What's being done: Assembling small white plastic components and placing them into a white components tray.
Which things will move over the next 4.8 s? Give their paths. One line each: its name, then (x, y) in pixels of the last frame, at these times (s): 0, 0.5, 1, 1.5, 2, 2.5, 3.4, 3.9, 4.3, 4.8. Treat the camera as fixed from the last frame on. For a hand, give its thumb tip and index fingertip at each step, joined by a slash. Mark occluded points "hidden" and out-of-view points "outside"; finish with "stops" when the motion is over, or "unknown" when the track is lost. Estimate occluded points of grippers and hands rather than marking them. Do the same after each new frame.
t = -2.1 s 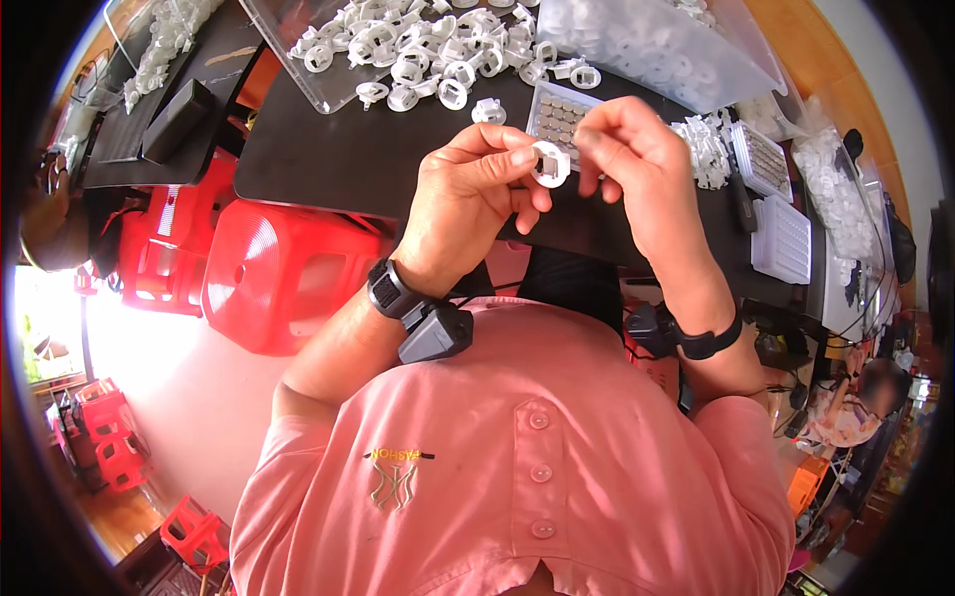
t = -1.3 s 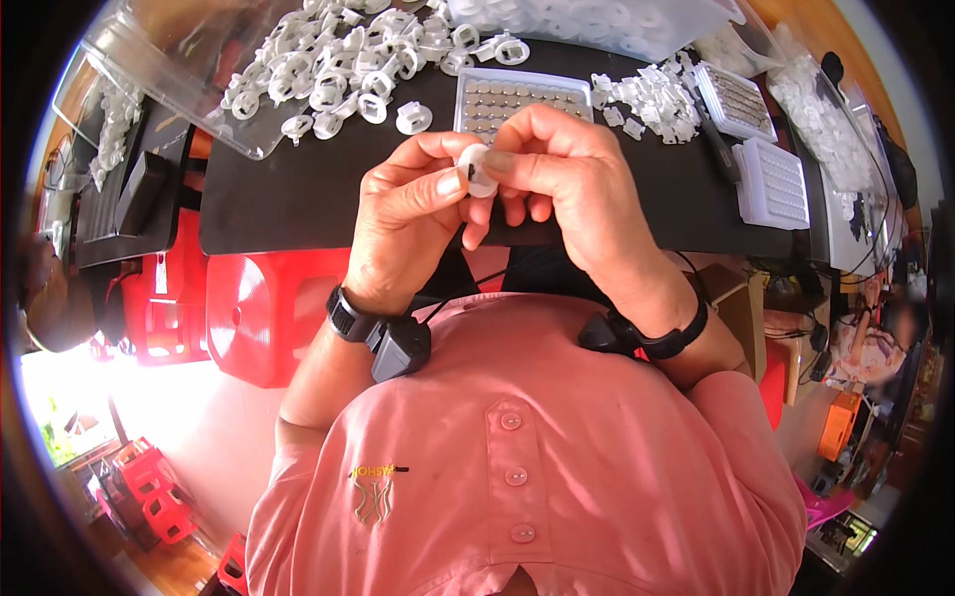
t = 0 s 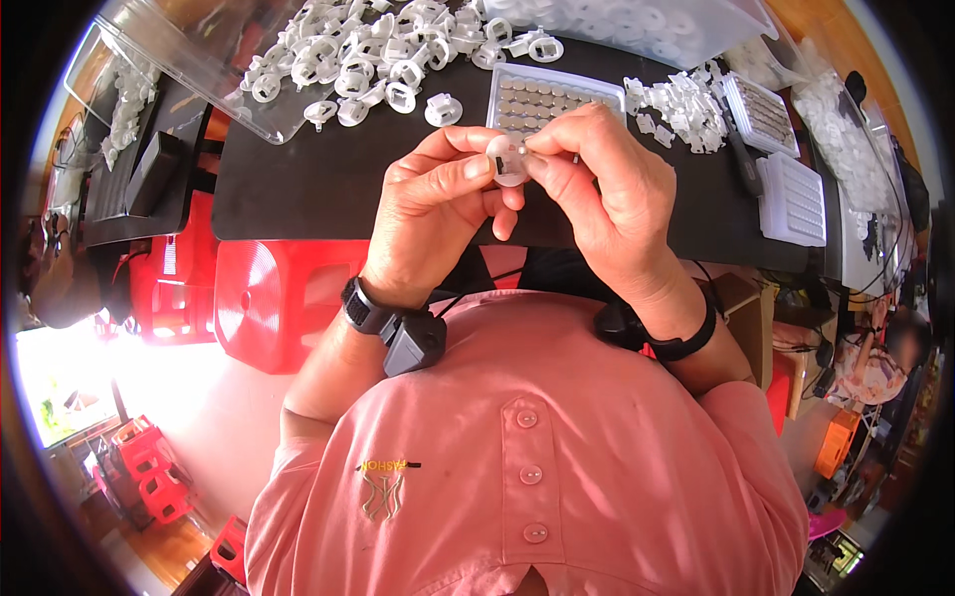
silver button battery: (522, 149) (505, 166) (508, 168) (510, 170) (505, 175) (510, 172) hidden hidden hidden hidden
silver button battery: hidden hidden hidden hidden (577, 140) (574, 136) (501, 155) hidden hidden hidden
left hand: (472, 153)/(503, 141) (477, 167)/(498, 148) (489, 172)/(506, 154) (478, 165)/(501, 147) (469, 165)/(498, 150) (478, 164)/(505, 145) (468, 150)/(495, 137) (459, 146)/(492, 135) (496, 172)/(498, 121) (516, 183)/(511, 134)
right hand: (540, 151)/(549, 148) (515, 167)/(529, 170) (527, 177)/(537, 172) (574, 156)/(573, 145) (599, 145)/(591, 141) (585, 140)/(588, 137) (512, 157)/(521, 162) (509, 145)/(516, 145) (513, 146)/(522, 151) (513, 157)/(521, 162)

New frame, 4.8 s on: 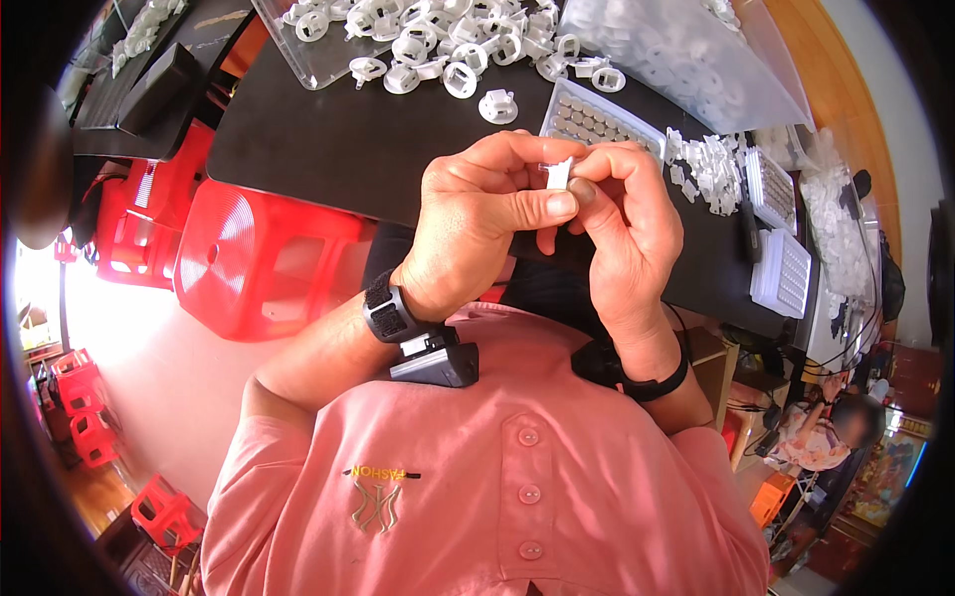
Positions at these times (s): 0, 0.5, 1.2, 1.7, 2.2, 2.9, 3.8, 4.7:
white round plastic housing: (558, 174) (566, 174) (550, 189) (537, 180) (552, 174) (548, 167) stops
small white plastic cover: hidden hidden (681, 209) (678, 239) (668, 289) (554, 163) stops
left hand: (572, 203)/(573, 154) (578, 195)/(582, 157) (529, 187)/(554, 158) (509, 175)/(544, 149) (519, 168)/(551, 149) (514, 141)/(556, 140) (515, 145)/(551, 145) (516, 145)/(550, 146)
right hand: (575, 176)/(582, 184) (582, 185)/(588, 186) (690, 236)/(691, 223) (677, 260)/(691, 252) (664, 293)/(685, 287) (573, 165)/(566, 163) (555, 157)/(553, 148) (556, 163)/(555, 154)

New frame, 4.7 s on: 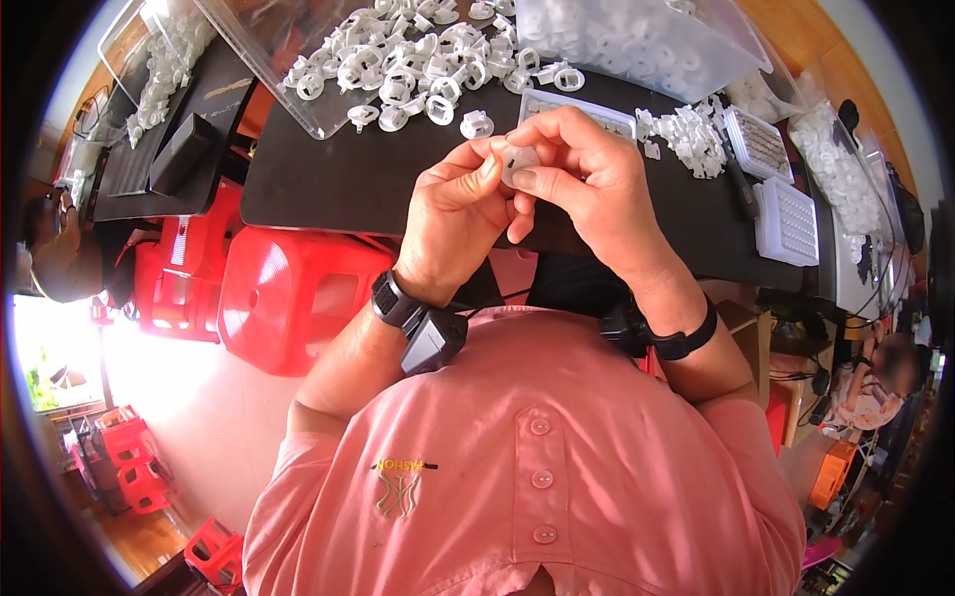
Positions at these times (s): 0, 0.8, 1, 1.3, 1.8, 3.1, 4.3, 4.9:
white round plastic housing: (440, 109) (440, 109) (440, 111) (456, 101) (512, 150) (530, 176) stops
silver button battery: hidden hidden hidden hidden hidden (583, 166) (540, 178) (531, 184)
left hand: (487, 154)/(518, 149) (476, 156)/(494, 136) (457, 158)/(471, 134) (443, 152)/(460, 127) (478, 151)/(512, 144) (502, 176)/(523, 159) (516, 170)/(532, 158) (503, 177)/(527, 163)
right hand: (523, 161)/(521, 154) (501, 99)/(494, 96) (458, 92)/(466, 90) (478, 87)/(488, 86) (516, 160)/(528, 129) (596, 168)/(595, 159) (543, 178)/(563, 179) (631, 158)/(630, 153)

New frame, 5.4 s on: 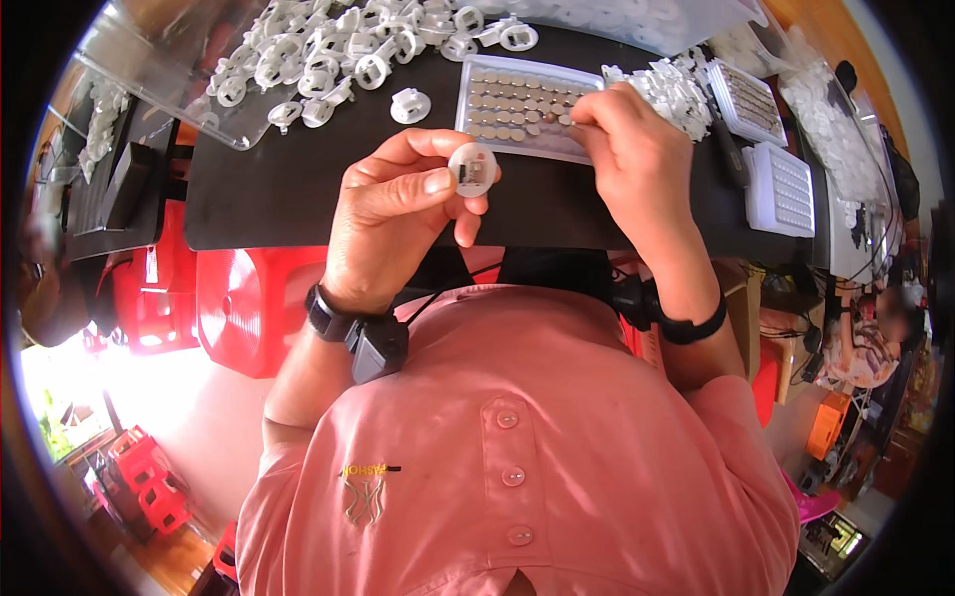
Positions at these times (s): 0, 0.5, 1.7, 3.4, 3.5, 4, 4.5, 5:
white round plastic housing: (473, 168) (469, 161) (447, 162) (448, 146) (449, 146) (452, 152) stops
small white plastic cover: hidden hidden (681, 137) (453, 142) (454, 142) (458, 148) stops
silver button battery: (476, 174) hidden (450, 169) hidden hidden hidden hidden hidden
silver button battery: (571, 121) (476, 157) (452, 160) hidden hidden hidden hidden hidden
left hand: (441, 174)/(469, 147) (440, 159)/(468, 133) (405, 160)/(445, 134) (407, 145)/(443, 114) (410, 146)/(445, 115) (414, 152)/(448, 125) (420, 151)/(448, 123) (423, 152)/(449, 125)
right hand: (588, 122)/(585, 115) (496, 160)/(502, 160) (686, 149)/(691, 143) (465, 137)/(464, 134) (465, 135)/(465, 133) (479, 139)/(488, 139) stops

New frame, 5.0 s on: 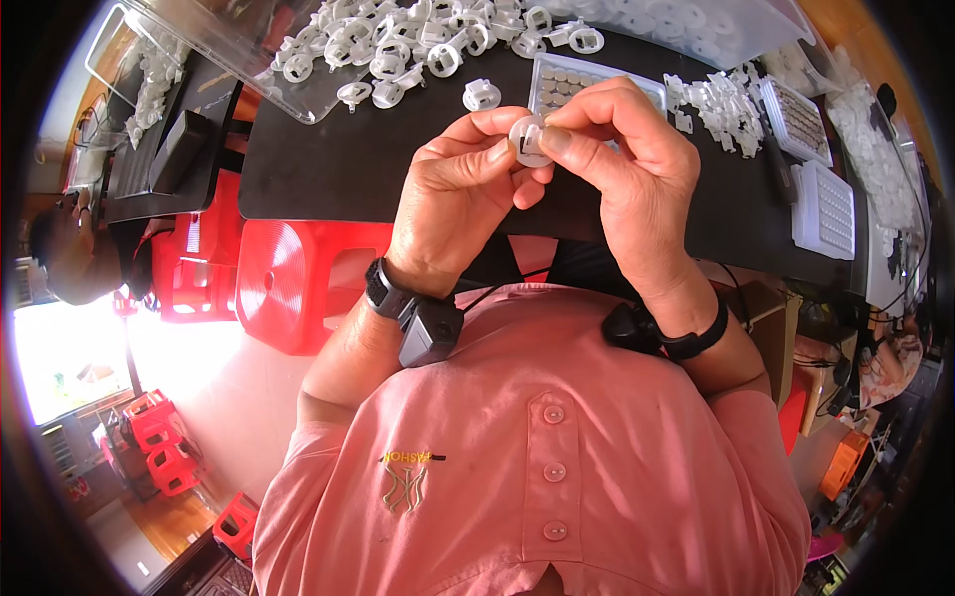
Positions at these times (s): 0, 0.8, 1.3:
left hand: (498, 139)/(523, 116) (506, 146)/(531, 119) (515, 153)/(534, 132)
right hand: (553, 132)/(560, 135) (551, 142)/(570, 151) (544, 143)/(555, 133)

